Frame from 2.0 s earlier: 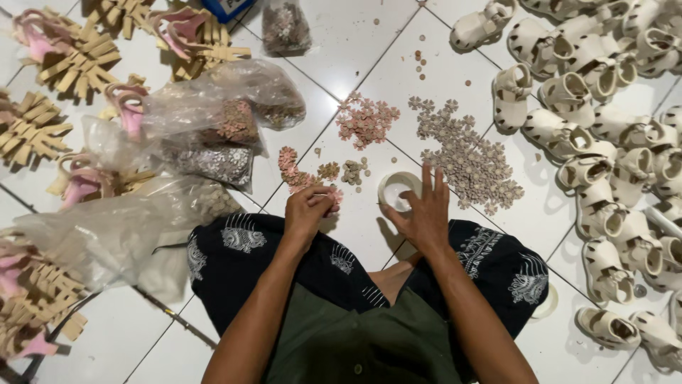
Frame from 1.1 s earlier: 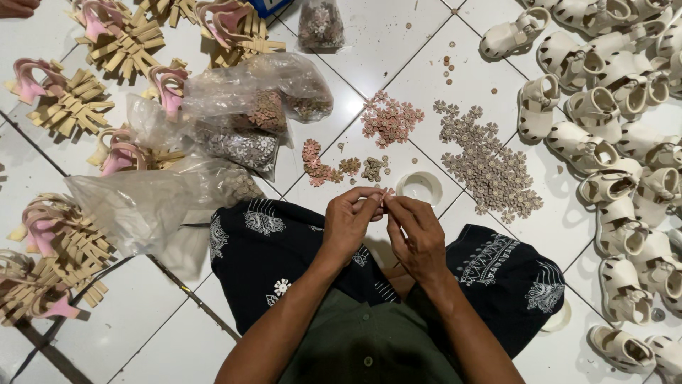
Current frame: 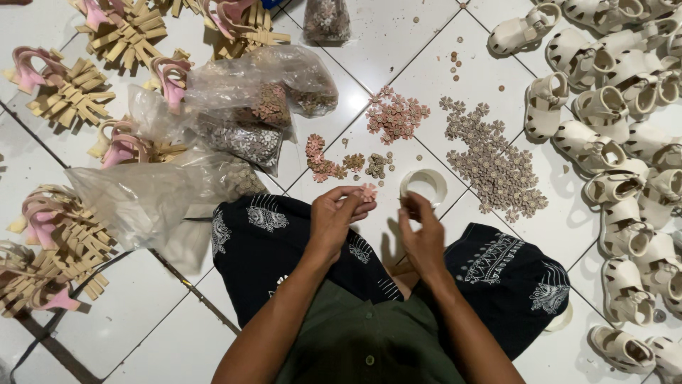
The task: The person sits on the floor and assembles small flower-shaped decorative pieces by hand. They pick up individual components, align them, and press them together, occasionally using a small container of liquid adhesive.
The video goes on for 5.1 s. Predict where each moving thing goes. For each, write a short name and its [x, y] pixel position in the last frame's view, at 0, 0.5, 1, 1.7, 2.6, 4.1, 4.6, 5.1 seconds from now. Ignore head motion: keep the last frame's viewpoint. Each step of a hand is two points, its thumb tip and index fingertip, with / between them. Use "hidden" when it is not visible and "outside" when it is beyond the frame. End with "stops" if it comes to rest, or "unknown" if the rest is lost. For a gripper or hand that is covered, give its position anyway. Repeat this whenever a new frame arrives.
pink flower cutout: [368, 192] [347, 192] [370, 191] [379, 198] [384, 203] [389, 208] [380, 206] [388, 211]
small beige disc: hidden hidden [384, 195] [381, 195] [385, 203] [389, 206] [380, 205] [387, 210]
left hand: [359, 192]/[365, 190] [338, 192]/[344, 191] [360, 193]/[367, 191] [371, 196]/[380, 193] [373, 200]/[384, 200] [384, 206]/[389, 206] [365, 192]/[385, 204] [385, 207]/[388, 210]
right hand: [401, 211]/[408, 192] [378, 183]/[387, 166] [389, 201]/[403, 177] [395, 195]/[408, 175] [396, 194]/[405, 172] [405, 205]/[411, 182] [388, 206]/[403, 179] [399, 205]/[407, 184]

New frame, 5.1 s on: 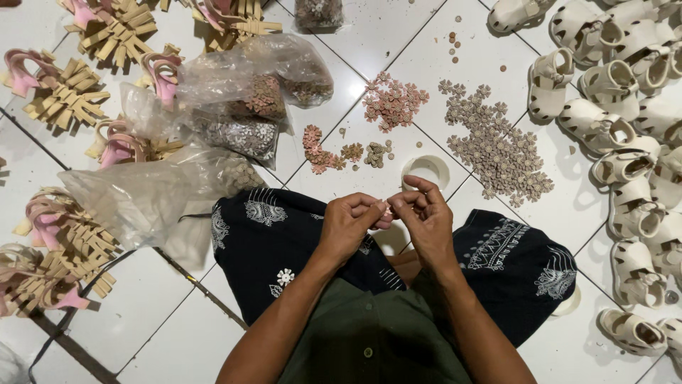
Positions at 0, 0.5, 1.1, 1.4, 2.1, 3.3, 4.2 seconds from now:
pink flower cutout: [386, 208] [397, 159] hidden hidden hidden hidden hidden
left hand: [383, 204]/[386, 207] [370, 194]/[364, 180] [329, 183]/[333, 201] [326, 180]/[330, 195] [328, 180]/[337, 197] [354, 200]/[358, 195] [345, 199]/[349, 195]
right hand: [397, 201]/[404, 179] [397, 156]/[408, 136] [415, 150]/[423, 132] [380, 176]/[389, 156] [352, 157]/[353, 136] [395, 195]/[402, 174] [401, 196]/[415, 184]

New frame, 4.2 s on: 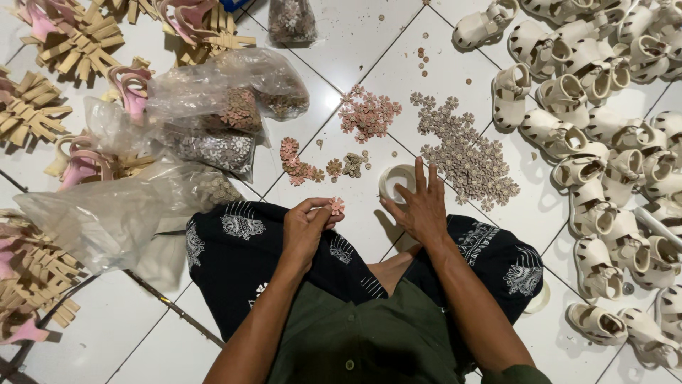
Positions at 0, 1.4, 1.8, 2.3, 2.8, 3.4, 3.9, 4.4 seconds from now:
pink flower cutout: [336, 206] [353, 202] [353, 204] [341, 205] [326, 202] [324, 202] [326, 197] [345, 202]
small beige disc: hidden hidden hidden hidden hidden hidden [352, 164] [369, 197]
left hand: [329, 206]/[334, 203] [346, 205]/[352, 199] [346, 205]/[352, 200] [332, 206]/[337, 202] [317, 204]/[323, 201] [315, 204]/[321, 200] [316, 199]/[323, 196] [335, 205]/[340, 200]
right hand: [384, 202]/[397, 189] [360, 222]/[351, 202] [366, 224]/[358, 205] [380, 206]/[385, 186] [359, 174]/[362, 156] [349, 170]/[353, 154] [352, 175]/[357, 159] [374, 197]/[378, 178]

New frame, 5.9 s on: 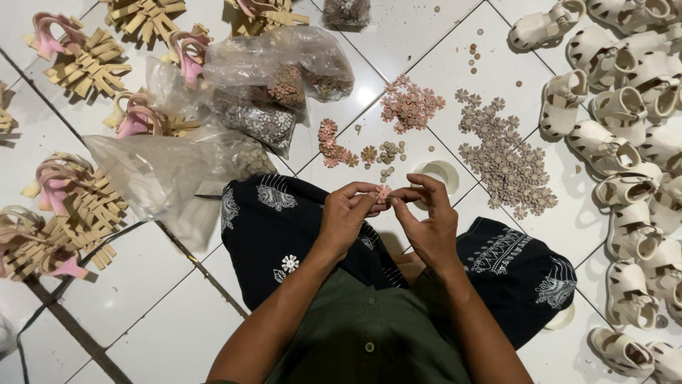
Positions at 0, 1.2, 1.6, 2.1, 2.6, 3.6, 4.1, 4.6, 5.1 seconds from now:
pink flower cutout: [383, 193] [390, 208] [387, 207] [386, 209] [391, 211] [386, 209] [388, 216] [394, 214] [420, 145]
small beige disc: [389, 196] [392, 206] [391, 207] [391, 209] [391, 211] [386, 209] [388, 216] hidden hidden
left hand: [374, 193]/[381, 189] [385, 207]/[388, 201] [386, 206]/[390, 204] [386, 208]/[386, 203] [387, 205]/[392, 207] [377, 195]/[396, 209] [369, 190]/[398, 210] [391, 215]/[398, 220] [384, 209]/[383, 197]
right hand: [394, 202]/[410, 177] [401, 202]/[411, 180] [396, 206]/[406, 183] [394, 210]/[407, 184] [402, 207]/[415, 180] [411, 208]/[419, 188] [400, 209]/[412, 185] [404, 211]/[411, 186] [424, 141]/[436, 126]

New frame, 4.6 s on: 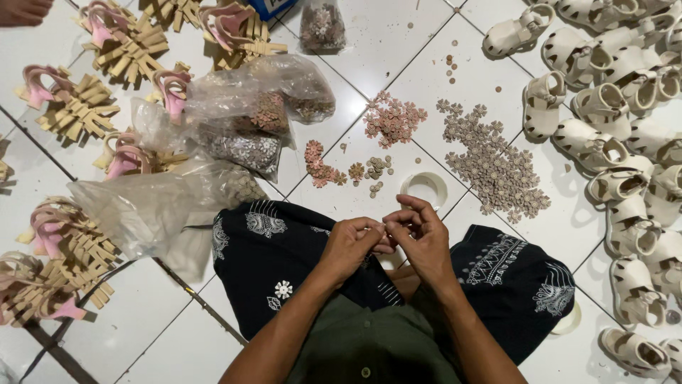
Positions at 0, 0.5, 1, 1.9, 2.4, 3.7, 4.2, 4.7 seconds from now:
pink flower cutout: [383, 228] [406, 156] hidden hidden hidden hidden hidden hidden
pink flower cutout: [356, 171] [356, 171] [356, 171] [356, 171] [350, 175] [350, 214] [346, 212] [365, 204]
left hand: [380, 230]/[388, 234] [373, 225]/[372, 211] [355, 217]/[356, 217] [329, 207]/[332, 215] [330, 201]/[334, 199] [343, 211]/[347, 206] [342, 211]/[344, 208] [355, 206]/[362, 203]
right hand: [391, 225]/[398, 199] [409, 152]/[419, 136] [427, 150]/[441, 134] [363, 183]/[371, 161] [356, 174]/[361, 155] [415, 215]/[428, 196] [410, 215]/[425, 206] [393, 229]/[391, 216]

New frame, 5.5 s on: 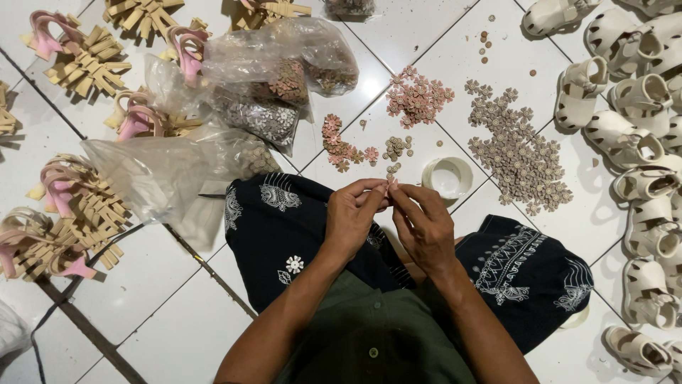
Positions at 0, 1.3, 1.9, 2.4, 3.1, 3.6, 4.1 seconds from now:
pink flower cutout: [391, 185] [360, 184] [368, 184] [381, 188] [388, 193] [394, 195] [392, 198]
small beige disc: hidden hidden [394, 171] [391, 192] [388, 191] [395, 195] [392, 198]
left hand: [384, 187]/[390, 183] [349, 184]/[357, 182] [357, 184]/[365, 184] [371, 188]/[379, 184] [375, 190]/[385, 188] [382, 193]/[393, 191] [382, 195]/[393, 192]
right hand: [394, 204]/[391, 186] [390, 171]/[389, 158] [399, 170]/[406, 156] [399, 196]/[413, 174] [410, 186]/[423, 164] [407, 192]/[416, 168] [404, 193]/[415, 170]

